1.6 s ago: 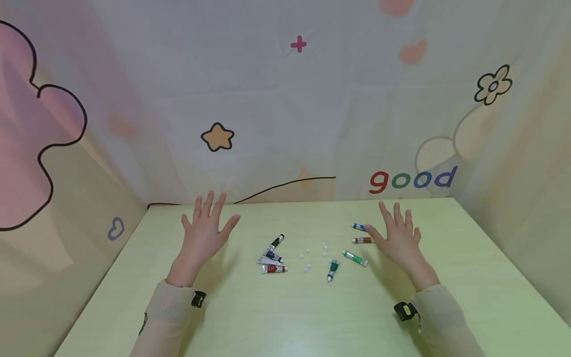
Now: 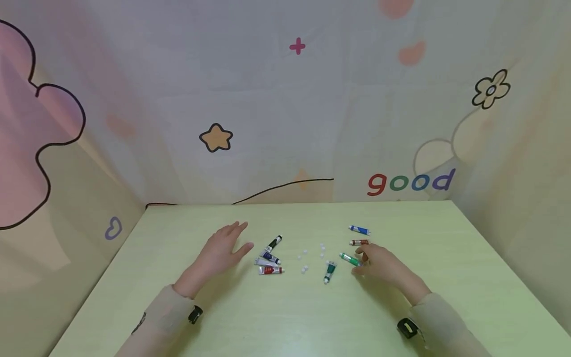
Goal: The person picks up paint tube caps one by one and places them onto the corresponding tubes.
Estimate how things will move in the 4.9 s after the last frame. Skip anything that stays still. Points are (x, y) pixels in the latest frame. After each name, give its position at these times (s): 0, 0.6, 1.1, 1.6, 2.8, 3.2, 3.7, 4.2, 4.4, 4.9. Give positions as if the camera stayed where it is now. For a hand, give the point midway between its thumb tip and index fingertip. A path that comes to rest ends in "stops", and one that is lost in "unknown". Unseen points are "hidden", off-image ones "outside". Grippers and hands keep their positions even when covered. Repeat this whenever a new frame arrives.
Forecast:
light green paint tube: (351, 260) (349, 259) (350, 260) (351, 262) (351, 261) (360, 238) (360, 209) (346, 207) (339, 207) (328, 218)
small white cap: (300, 258) (300, 258) (300, 258) (300, 258) (300, 258) (294, 232) (283, 202) (279, 195) (278, 194) (284, 212)
left hand: (255, 230) (274, 238) (290, 243) (300, 250) (303, 253) (298, 229) (287, 201) (285, 193) (284, 194) (289, 211)
right hand: (352, 258) (351, 259) (353, 260) (354, 262) (356, 259) (360, 238) (361, 212) (350, 210) (343, 211) (332, 220)

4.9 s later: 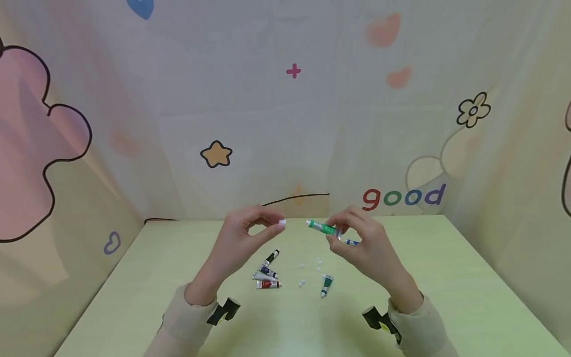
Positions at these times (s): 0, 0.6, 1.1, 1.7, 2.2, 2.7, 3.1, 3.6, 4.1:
light green paint tube: (324, 228) (307, 239) (305, 243) (303, 249) (303, 262) (297, 282) (302, 275) stops
small white cap: (282, 222) (282, 237) (285, 240) (285, 245) (286, 257) (283, 278) (283, 269) (284, 270) (284, 274)
left hand: (287, 221) (287, 235) (289, 238) (290, 243) (291, 253) (286, 273) (287, 262) (287, 268) (290, 271)
right hand: (328, 230) (314, 241) (310, 245) (309, 249) (307, 261) (302, 277) (305, 272) (309, 269) (306, 273)

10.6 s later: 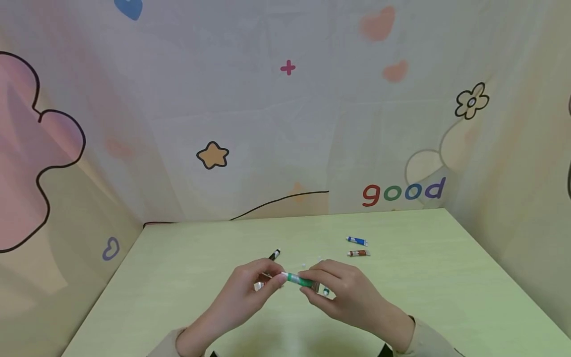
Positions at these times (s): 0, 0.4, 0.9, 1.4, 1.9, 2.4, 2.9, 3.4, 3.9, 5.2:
light green paint tube: (302, 282) (301, 280) (320, 257) (356, 225) (383, 217) (389, 224) (385, 231) (382, 234) (380, 234) (383, 238)
small white cap: (285, 276) (286, 275) (306, 251) (345, 216) (373, 209) (384, 219) (382, 227) stops
left hand: (291, 273) (291, 273) (288, 268) (280, 266) (273, 262) (270, 268) (274, 275) (275, 281) stops
right hand: (302, 277) (303, 276) (320, 256) (354, 226) (376, 216) (385, 223) (382, 230) (381, 236) (382, 237) (379, 233)

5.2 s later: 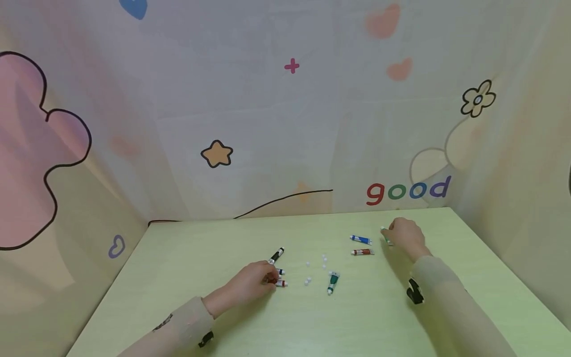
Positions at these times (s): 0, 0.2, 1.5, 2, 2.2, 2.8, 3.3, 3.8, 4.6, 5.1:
red paint tube: (279, 284) (279, 286) (271, 288) (270, 288) (270, 289) (270, 289) (270, 288) (271, 283) (276, 258) (285, 267)
small white cap: (335, 272) (335, 272) (335, 272) (332, 272) (331, 273) (330, 273) (331, 273) (331, 263) (318, 239) (308, 255)
left hand: (280, 277) (280, 278) (274, 284) (273, 284) (273, 284) (273, 284) (273, 284) (274, 280) (280, 258) (290, 267)
right hand: (383, 232) (379, 229) (331, 262) (329, 269) (328, 269) (327, 270) (327, 269) (330, 259) (319, 237) (309, 249)

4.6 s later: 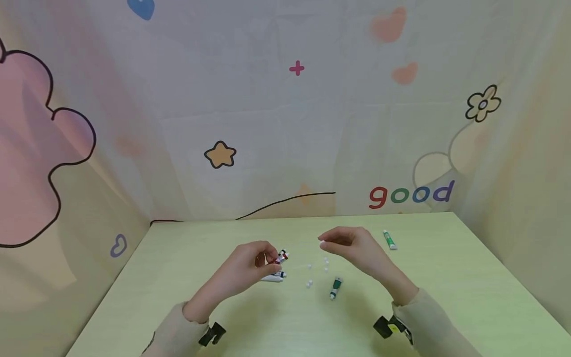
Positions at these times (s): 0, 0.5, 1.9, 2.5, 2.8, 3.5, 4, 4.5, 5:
red paint tube: (278, 260) (287, 269) (291, 276) (290, 277) stops
small white cap: (321, 242) (310, 258) (302, 271) (302, 271) (303, 272) (304, 277) stops
left hand: (282, 260) (292, 269) (294, 278) stops
right hand: (322, 239) (312, 251) (305, 267) (310, 262) (309, 267) (308, 271) stops

